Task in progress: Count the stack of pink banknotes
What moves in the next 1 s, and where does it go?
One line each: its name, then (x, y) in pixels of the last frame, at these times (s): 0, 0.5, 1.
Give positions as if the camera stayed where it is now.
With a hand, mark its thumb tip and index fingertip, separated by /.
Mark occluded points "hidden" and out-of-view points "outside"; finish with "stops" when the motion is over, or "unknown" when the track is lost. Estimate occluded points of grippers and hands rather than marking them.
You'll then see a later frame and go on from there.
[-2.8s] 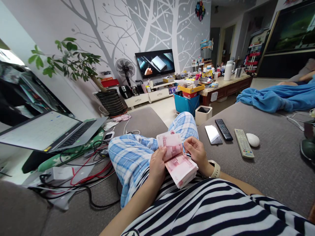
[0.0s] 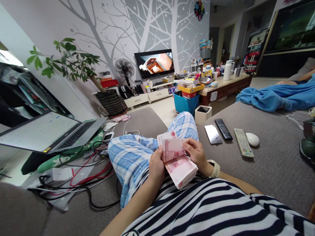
right hand: (183, 144)/(185, 150) (183, 143)/(183, 148) (178, 142)/(179, 146)

